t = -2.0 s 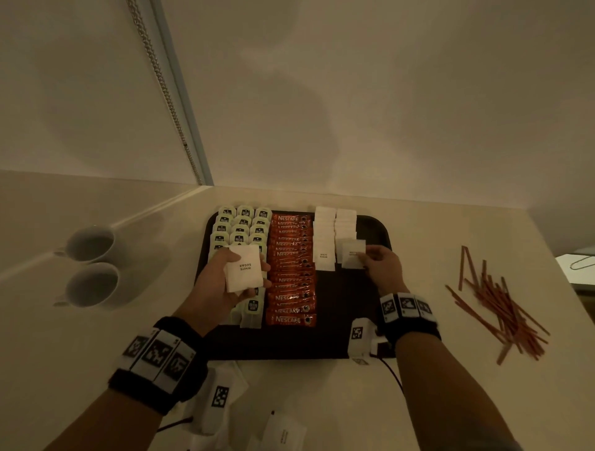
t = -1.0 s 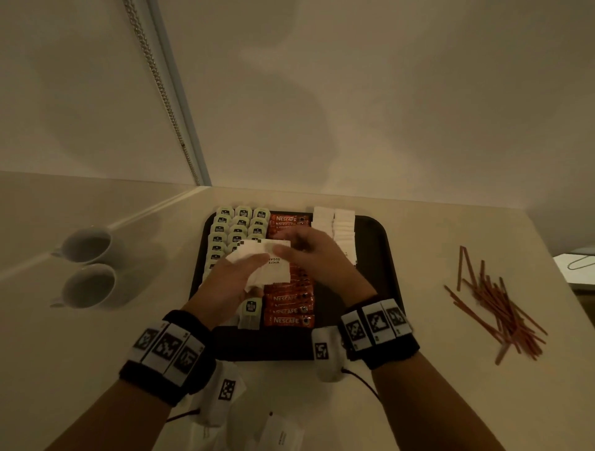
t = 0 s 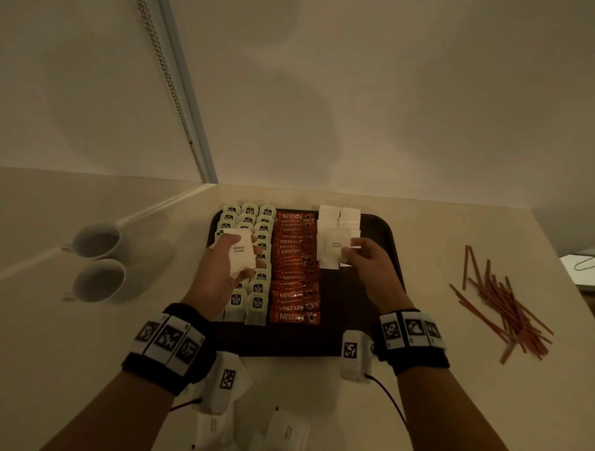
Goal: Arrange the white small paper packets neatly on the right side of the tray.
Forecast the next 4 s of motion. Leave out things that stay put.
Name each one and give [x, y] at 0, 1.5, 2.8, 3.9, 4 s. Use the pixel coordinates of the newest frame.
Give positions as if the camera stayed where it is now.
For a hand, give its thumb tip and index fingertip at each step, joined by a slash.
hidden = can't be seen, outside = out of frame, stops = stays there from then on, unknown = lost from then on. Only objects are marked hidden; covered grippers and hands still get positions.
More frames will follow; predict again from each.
stack of white sugar packets: [239, 251] [256, 250] [240, 254] [248, 244] [237, 239]
white sugar packet: [337, 245] hidden [328, 260] hidden hidden
white sugar packet: hidden [276, 246] [351, 259] hidden hidden
left hand: [237, 236]/[256, 237] [271, 240]/[273, 233] [232, 239]/[252, 238] [278, 250]/[272, 236] [266, 240]/[260, 232]
right hand: [344, 250]/[343, 245] [280, 231]/[279, 227] [357, 261]/[358, 259] [290, 224]/[291, 225] [290, 238]/[294, 231]

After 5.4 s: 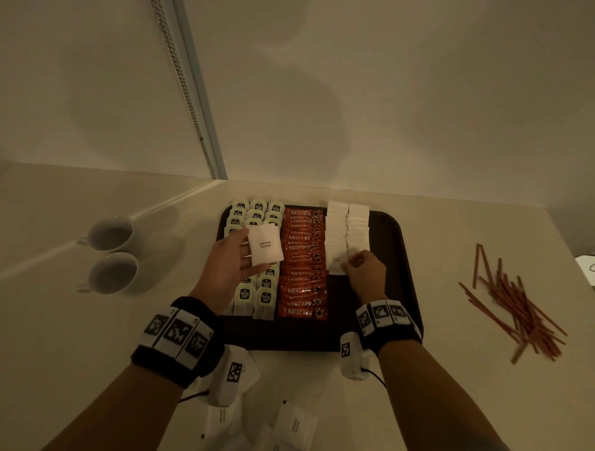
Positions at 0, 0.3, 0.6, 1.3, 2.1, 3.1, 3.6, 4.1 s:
white sugar packet: [266, 244] [284, 253] [283, 236] [365, 262] stops
bunch of white sugar packets: [284, 432] [284, 432] [284, 432] [284, 432] [284, 432] [263, 413] [273, 388] [277, 262]
left hand: [246, 227]/[259, 229] [280, 258]/[280, 249] [274, 231]/[273, 224] [206, 319]/[216, 315] [106, 412]/[121, 407] outside [139, 412]/[144, 405] [277, 228]/[291, 217]
right hand: [345, 263]/[350, 261] [301, 233]/[304, 229] [293, 244]/[297, 239] [375, 261]/[377, 255] [306, 326]/[308, 316] [259, 443]/[270, 397] [265, 413]/[268, 375] [281, 215]/[271, 216]

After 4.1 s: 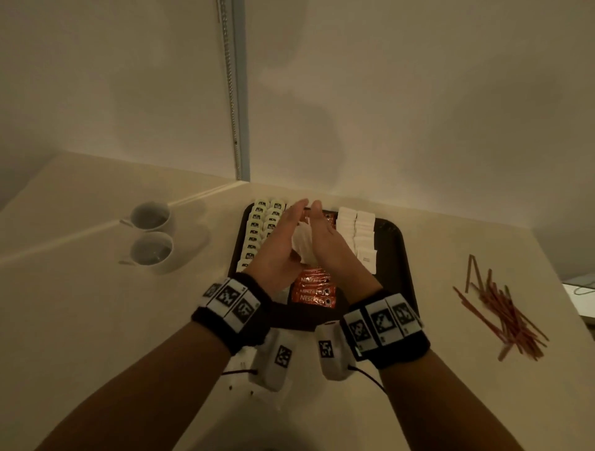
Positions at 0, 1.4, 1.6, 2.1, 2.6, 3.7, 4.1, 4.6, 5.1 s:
bunch of white sugar packets: [303, 242] [291, 223] [300, 227] [298, 239] [282, 237] [281, 227] [288, 236] [284, 244] [284, 243]
white sugar packet: hidden [329, 236] [337, 236] [358, 224] [353, 269] hidden hidden [344, 264] [344, 264]
white sugar packet: hidden hidden hidden hidden hidden [317, 238] [319, 225] [370, 261] [365, 265]
left hand: [313, 205]/[317, 205] [316, 224]/[314, 218] [324, 237]/[322, 225] [308, 228]/[313, 224] [285, 228]/[292, 214] [307, 227]/[302, 211] [314, 238]/[307, 221] [287, 233]/[298, 226] [286, 235]/[291, 227]
right hand: [313, 200]/[299, 205] [330, 239]/[337, 221] [337, 229]/[331, 221] [366, 230]/[367, 222] [360, 271]/[363, 266] [319, 236]/[319, 227] [323, 233]/[328, 225] [381, 262]/[381, 257] [374, 266]/[377, 265]

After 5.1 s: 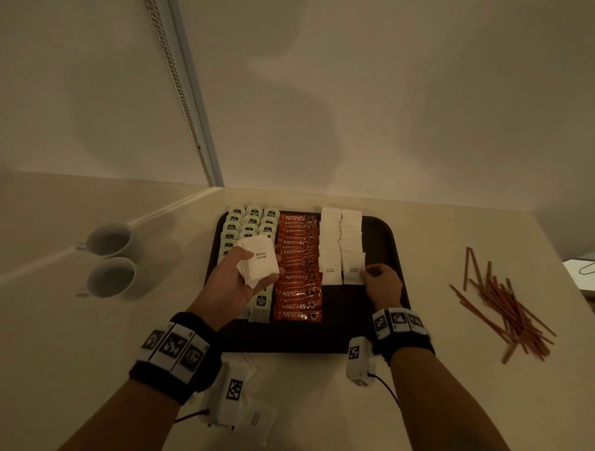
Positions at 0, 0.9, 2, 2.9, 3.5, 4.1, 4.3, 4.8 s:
bunch of white sugar packets: [258, 259] [259, 250] [249, 253] [258, 249] [254, 253] [253, 254] [257, 254] [254, 243]
white sugar packet: hidden [299, 260] [334, 277] [331, 281] stops
white sugar packet: hidden hidden hidden [299, 255] [355, 259] [355, 278] stops
left hand: [255, 253]/[264, 241] [287, 253]/[283, 242] [252, 251]/[254, 234] [288, 256]/[283, 241] [253, 245]/[261, 233] [250, 244]/[258, 232] [254, 246]/[263, 234] [273, 238]/[272, 231]
right hand: [363, 270]/[366, 268] [295, 254]/[299, 238] [341, 280]/[345, 275] [293, 254]/[295, 235] [359, 260]/[360, 251] [360, 278]/[367, 275] [358, 278]/[369, 273] [288, 246]/[292, 246]

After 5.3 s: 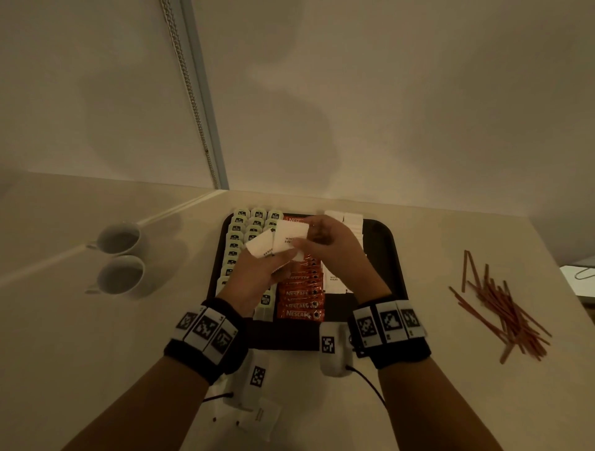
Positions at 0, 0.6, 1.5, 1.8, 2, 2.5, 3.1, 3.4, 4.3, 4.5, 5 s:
bunch of white sugar packets: [263, 245] [272, 252] [279, 246] [266, 250] [273, 255] [279, 261] [256, 262] [260, 260] hidden hidden hidden
white sugar packet: [290, 238] [342, 279] [337, 284] [335, 286] [335, 286] [335, 286] [335, 286] [335, 286] [335, 286] [335, 286] hidden
white sugar packet: hidden hidden hidden [296, 236] [305, 247] [309, 238] [358, 284] [357, 285] stops
white sugar packet: hidden hidden hidden hidden hidden hidden hidden hidden [294, 250] [326, 257] [340, 292]
left hand: [293, 251]/[290, 234] [273, 246]/[275, 239] [280, 242]/[282, 233] [275, 236]/[275, 231] [287, 241]/[289, 240] [287, 250]/[287, 242] [255, 252]/[258, 247] [255, 252]/[258, 247] [287, 259]/[291, 254] [274, 264]/[280, 261] [176, 335]/[190, 330]
right hand: [295, 239]/[299, 225] [351, 281]/[353, 276] [292, 258]/[296, 260] [304, 244]/[303, 237] [309, 241]/[301, 226] [314, 245]/[320, 251] [367, 288]/[369, 281] [365, 287]/[369, 282] [301, 249]/[303, 241] [334, 259]/[337, 253] [349, 294]/[350, 288]

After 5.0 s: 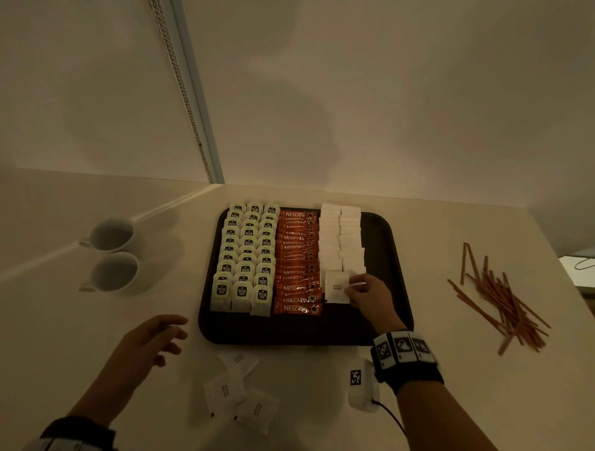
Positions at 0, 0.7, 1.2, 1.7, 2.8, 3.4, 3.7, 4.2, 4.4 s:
small bunch of white sugar packets: [239, 391] [239, 391] [215, 417] [201, 434] [223, 303] [268, 270] [261, 274] [267, 266] [274, 266]
white sugar packet: hidden hidden hidden [276, 387] [292, 272] [342, 241] [358, 282] [355, 284] [351, 288]
left hand: [172, 331]/[186, 326] [162, 361]/[170, 352] [233, 403]/[225, 361] [226, 387]/[242, 364] [280, 259]/[281, 256] [281, 232]/[287, 232] [269, 241]/[281, 244] [260, 250]/[279, 248] [268, 252]/[277, 247]
right hand: [347, 288]/[348, 281] [279, 328]/[285, 323] [250, 421]/[258, 378] [275, 389]/[278, 381] [305, 260]/[310, 246] [349, 245]/[347, 238] [367, 284]/[368, 278] [362, 285]/[371, 282] [343, 266]/[350, 264]

